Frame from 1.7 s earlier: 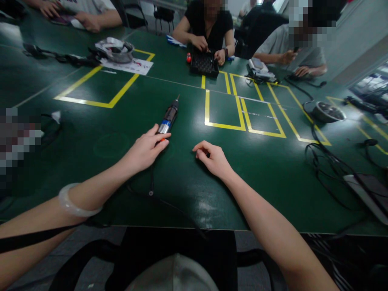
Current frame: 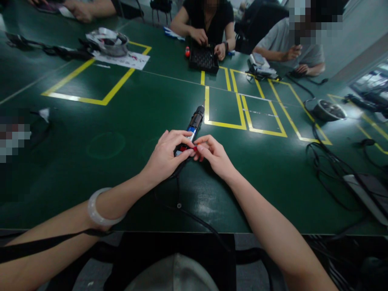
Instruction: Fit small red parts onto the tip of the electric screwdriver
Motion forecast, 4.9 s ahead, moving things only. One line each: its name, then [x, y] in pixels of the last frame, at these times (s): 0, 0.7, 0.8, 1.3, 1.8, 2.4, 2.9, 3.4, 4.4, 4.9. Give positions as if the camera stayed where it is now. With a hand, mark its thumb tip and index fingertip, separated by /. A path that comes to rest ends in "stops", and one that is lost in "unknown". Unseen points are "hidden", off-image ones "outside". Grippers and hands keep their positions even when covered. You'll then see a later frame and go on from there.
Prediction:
black and blue electric screwdriver: [192, 131] [192, 131] [192, 131] [192, 131] [192, 131] [191, 130] [141, 112] [91, 90] [103, 98] [169, 126]
small red part: [195, 149] [195, 152] [195, 152] [192, 152] [191, 151] [188, 151] [139, 130] [94, 106] [106, 114] [173, 145]
left hand: [191, 149]/[192, 147] [191, 161]/[192, 137] [190, 162]/[193, 138] [191, 161]/[192, 137] [192, 161]/[194, 138] [190, 156]/[192, 146] [145, 133]/[144, 125] [108, 107]/[99, 100] [116, 116]/[108, 106] [171, 144]/[166, 137]
right hand: [196, 146]/[197, 146] [194, 157]/[196, 154] [194, 157]/[196, 154] [194, 156]/[194, 157] [196, 154]/[193, 156] [201, 152]/[196, 149] [199, 151]/[195, 152] [199, 151]/[194, 153] stops

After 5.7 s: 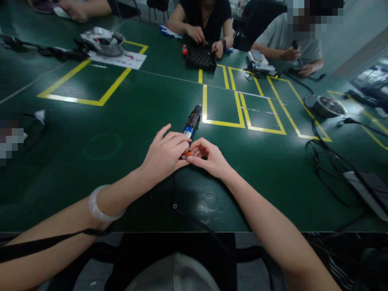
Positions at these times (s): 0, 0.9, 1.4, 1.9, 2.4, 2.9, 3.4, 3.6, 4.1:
small red part: [189, 154] [192, 148] [194, 150] [199, 148] [193, 154] [192, 153] [191, 152] stops
left hand: [192, 156]/[188, 156] [192, 152]/[189, 153] [190, 153]/[188, 155] [180, 146]/[190, 135] [180, 153]/[191, 136] [185, 151]/[192, 138] [186, 151]/[192, 139] [186, 150]/[192, 138] [193, 155]/[191, 144]
right hand: [185, 159]/[191, 153] [191, 152]/[192, 145] [192, 157]/[192, 150] [195, 153]/[199, 150] [188, 160]/[194, 157] [189, 158]/[192, 154] [190, 156]/[192, 152] [192, 157]/[192, 151] [196, 158]/[190, 149]

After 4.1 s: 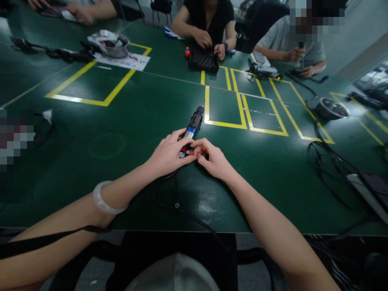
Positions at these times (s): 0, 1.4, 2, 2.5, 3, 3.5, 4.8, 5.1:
black and blue electric screwdriver: [192, 130] hidden hidden [94, 90] [150, 118] [198, 133] [195, 131] [195, 131]
small red part: [191, 152] hidden hidden [98, 104] [150, 134] [193, 147] [204, 149] [201, 152]
right hand: [199, 158]/[193, 150] [198, 153]/[194, 153] [197, 153]/[193, 154] [197, 154]/[193, 155] [196, 154]/[192, 154] [200, 150]/[199, 151] [200, 153]/[203, 146] [198, 156]/[201, 148]

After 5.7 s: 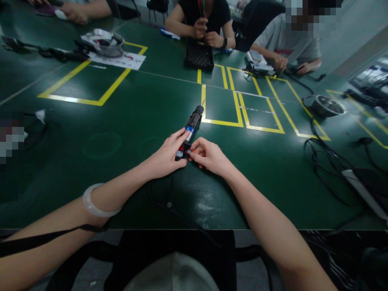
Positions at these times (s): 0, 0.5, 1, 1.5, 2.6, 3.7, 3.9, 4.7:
black and blue electric screwdriver: [190, 129] [190, 129] [190, 129] [189, 130] [109, 99] [83, 91] [94, 97] [185, 127]
small red part: [190, 153] [190, 151] [189, 150] [189, 151] [110, 118] [86, 104] [97, 110] [188, 149]
left hand: [185, 160]/[189, 132] [187, 154]/[189, 132] [186, 152]/[190, 132] [193, 154]/[193, 139] [122, 119]/[118, 113] [96, 105]/[85, 100] [107, 113]/[98, 108] [190, 152]/[185, 150]
right hand: [190, 156]/[193, 152] [189, 155]/[193, 153] [191, 157]/[191, 150] [197, 156]/[188, 139] [195, 151]/[187, 143] [193, 153]/[186, 152] [193, 153]/[186, 152] [193, 150]/[191, 152]

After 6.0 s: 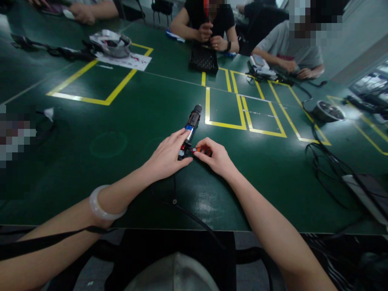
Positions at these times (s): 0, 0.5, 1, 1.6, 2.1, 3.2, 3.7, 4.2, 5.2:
black and blue electric screwdriver: [190, 128] [189, 129] [189, 128] [189, 128] [189, 129] [180, 127] [126, 101] [99, 88] [135, 112]
small red part: [198, 150] [194, 151] [189, 151] [188, 150] [187, 149] [174, 147] [122, 119] [104, 106] [140, 127]
left hand: [190, 157]/[190, 132] [188, 157]/[190, 132] [187, 155]/[190, 132] [192, 154]/[192, 141] [192, 153]/[191, 144] [178, 151]/[180, 142] [133, 120]/[128, 114] [120, 109]/[105, 100] [146, 129]/[144, 122]
right hand: [194, 153]/[198, 151] [190, 155]/[192, 151] [193, 154]/[191, 153] [197, 156]/[189, 151] [196, 156]/[189, 149] [193, 151]/[190, 147] [193, 151]/[190, 150] stops

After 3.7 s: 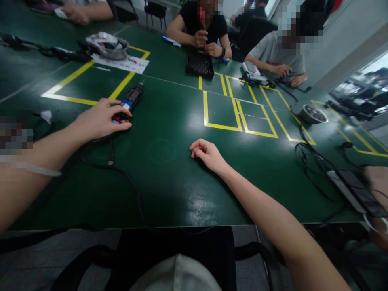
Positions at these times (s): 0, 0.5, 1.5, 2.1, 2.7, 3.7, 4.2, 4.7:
black and blue electric screwdriver: [127, 103] [99, 90] [139, 114] [186, 132] [183, 130] stops
small red part: [123, 121] [104, 108] [142, 129] [188, 152] [198, 149] [189, 153] stops
left hand: [134, 122]/[129, 116] [121, 111]/[104, 102] [149, 131]/[146, 124] [190, 156]/[186, 153] [192, 160]/[192, 144] [188, 161]/[183, 134] [189, 160]/[184, 134] [188, 157]/[187, 143]
right hand: [195, 152]/[191, 150] [196, 149]/[193, 151] [194, 151]/[192, 152] [194, 152]/[195, 152] [194, 154]/[198, 149] [184, 158]/[189, 155] [188, 157]/[188, 155] [191, 157]/[186, 154]

